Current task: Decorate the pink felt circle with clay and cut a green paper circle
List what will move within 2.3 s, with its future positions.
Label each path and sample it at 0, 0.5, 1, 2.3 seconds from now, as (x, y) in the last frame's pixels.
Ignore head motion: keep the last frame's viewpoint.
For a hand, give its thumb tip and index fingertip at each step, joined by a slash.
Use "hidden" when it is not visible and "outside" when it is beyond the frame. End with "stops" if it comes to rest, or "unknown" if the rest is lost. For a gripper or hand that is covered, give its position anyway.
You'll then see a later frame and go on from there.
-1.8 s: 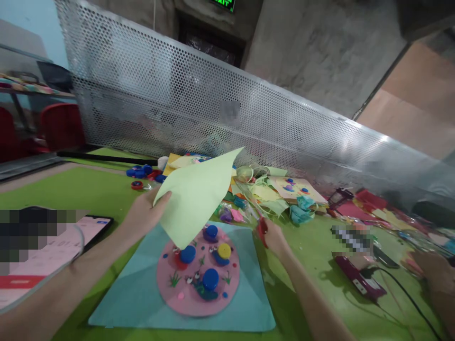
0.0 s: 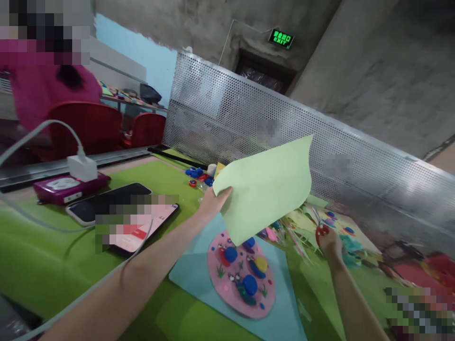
light green paper sheet: (264, 188) (264, 191) (252, 207) (253, 235)
left hand: (231, 185)/(229, 181) (230, 183)/(227, 180) (226, 184)/(217, 183) unknown

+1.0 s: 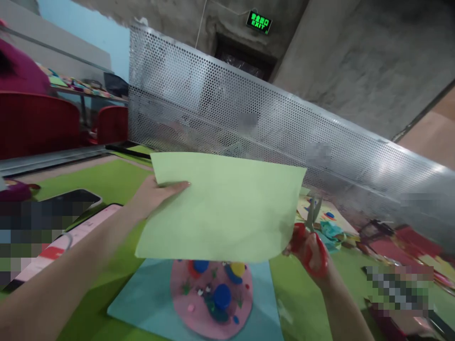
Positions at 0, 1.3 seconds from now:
light green paper sheet: (224, 207) (228, 237)
right hand: (304, 232)/(289, 230) (285, 230)/(282, 228)

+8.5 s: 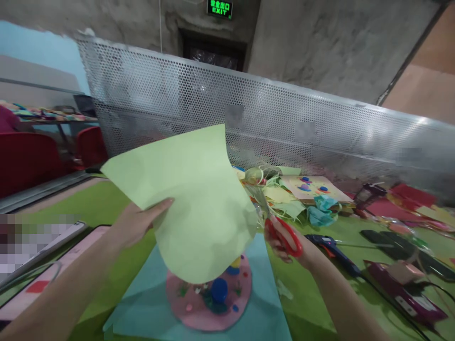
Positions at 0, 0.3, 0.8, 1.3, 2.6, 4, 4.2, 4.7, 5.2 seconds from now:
light green paper sheet: hidden (212, 240) (221, 239) (207, 244) (227, 190) (225, 201) (224, 206) (222, 219) (218, 225)
right hand: (267, 213)/(268, 237) (264, 221)/(263, 234) (254, 237)/(257, 234) (256, 232)/(260, 240) (266, 217)/(262, 234) (272, 215)/(268, 237) (272, 217)/(269, 234) (271, 217)/(272, 235) (271, 221)/(275, 243)

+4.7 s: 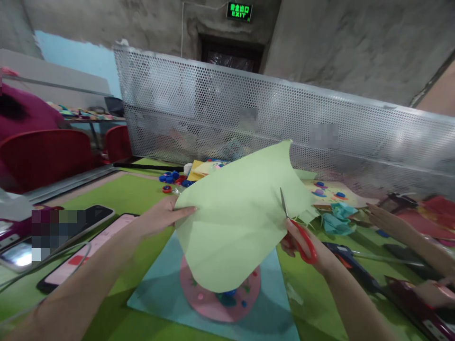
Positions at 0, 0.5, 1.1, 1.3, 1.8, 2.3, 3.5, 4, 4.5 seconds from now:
light green paper sheet: (235, 216) (231, 222) (226, 207) (226, 210) (222, 213) (223, 223) (220, 236) (220, 243) (221, 242)
red-handled scissors: (296, 232) (294, 233) (283, 239) (282, 238) (283, 239) (287, 240) (288, 244) (290, 246) (291, 246)
left hand: (199, 208)/(200, 211) (198, 210)/(200, 211) (178, 185)/(168, 201) (178, 185)/(167, 202) (180, 185)/(175, 197) (184, 189)/(171, 203) (191, 194)/(177, 207) (195, 198)/(182, 210) (198, 201)/(186, 213)
right hand: (284, 218)/(283, 237) (284, 222)/(286, 245) (276, 224)/(274, 249) (275, 225)/(276, 250) (275, 224)/(271, 251) (276, 227)/(283, 251) (276, 233)/(286, 253) (277, 234)/(290, 252) (278, 238)/(288, 259)

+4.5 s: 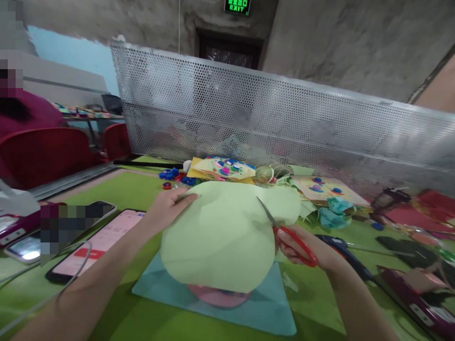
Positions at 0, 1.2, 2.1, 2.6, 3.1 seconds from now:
light green paper sheet: (220, 235) (220, 257) (212, 280) (202, 294) (199, 299)
red-handled scissors: (287, 237) (286, 242) (285, 249) (278, 256) (279, 257)
left hand: (198, 196)/(186, 207) (204, 204)/(190, 213) (209, 216)/(189, 221) (211, 224)/(195, 230) (211, 227)/(193, 231)
right hand: (274, 229)/(284, 249) (272, 231)/(286, 249) (266, 247)/(284, 259) (262, 261)/(278, 273) (263, 263)/(280, 280)

